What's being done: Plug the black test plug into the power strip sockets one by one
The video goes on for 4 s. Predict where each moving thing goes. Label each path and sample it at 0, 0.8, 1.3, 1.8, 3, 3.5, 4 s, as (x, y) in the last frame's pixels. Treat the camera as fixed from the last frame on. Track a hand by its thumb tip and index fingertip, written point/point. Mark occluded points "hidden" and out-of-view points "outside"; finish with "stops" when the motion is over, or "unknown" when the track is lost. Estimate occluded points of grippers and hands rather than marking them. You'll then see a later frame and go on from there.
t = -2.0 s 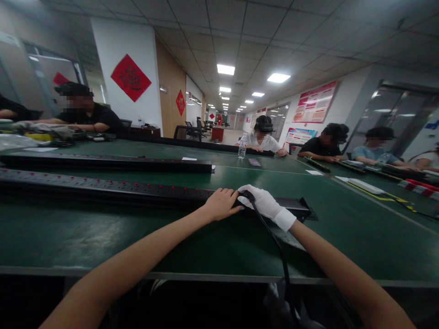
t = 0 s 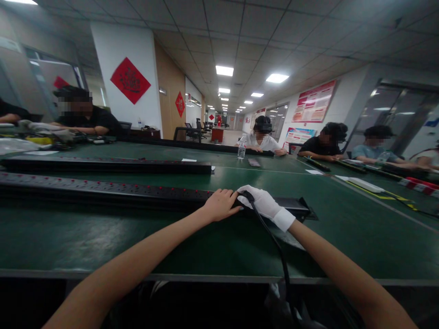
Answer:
black test plug with cable: (248, 196) (252, 193) (263, 178) (234, 188) (233, 196) stops
left hand: (242, 207)/(238, 195) (237, 208)/(231, 191) (234, 210)/(232, 192) (234, 209)/(225, 196) (232, 209)/(228, 194) stops
right hand: (241, 197)/(239, 192) (246, 188)/(243, 188) (252, 173)/(246, 167) (230, 187)/(226, 187) (233, 197)/(231, 188) (229, 194)/(233, 193) (231, 194)/(231, 192)

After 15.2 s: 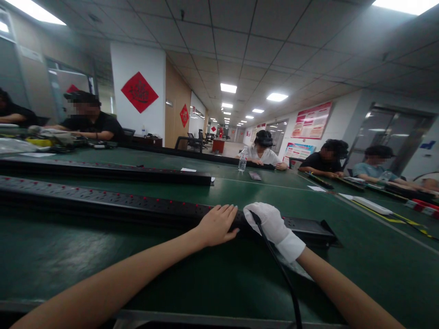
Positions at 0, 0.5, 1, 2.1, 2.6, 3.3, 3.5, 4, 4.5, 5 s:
black test plug with cable: (255, 218) (253, 216) (265, 205) (248, 204) (240, 212) stops
right hand: (248, 212)/(246, 211) (248, 215)/(247, 211) (257, 200)/(253, 206) (244, 200)/(239, 202) (234, 205)/(231, 201) (234, 208)/(232, 204) stops

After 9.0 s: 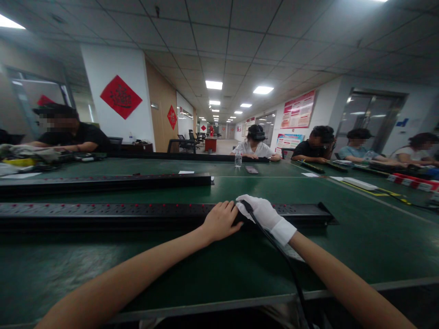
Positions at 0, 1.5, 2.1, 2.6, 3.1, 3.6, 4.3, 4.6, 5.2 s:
black test plug with cable: (246, 207) (247, 206) (246, 207) (247, 205) (247, 207) (248, 206) (256, 204) (256, 203) (251, 199)
left hand: (242, 222)/(240, 209) (242, 222)/(240, 209) (242, 222)/(239, 209) (242, 222)/(240, 208) (227, 220)/(230, 204) (229, 221)/(228, 203) (239, 221)/(237, 203) stops
right hand: (240, 205)/(238, 199) (240, 205)/(238, 199) (240, 205)/(238, 199) (241, 204)/(238, 199) (241, 202)/(239, 203) (241, 203)/(241, 204) (248, 200)/(247, 200) (249, 197)/(247, 196) (246, 191)/(241, 189)

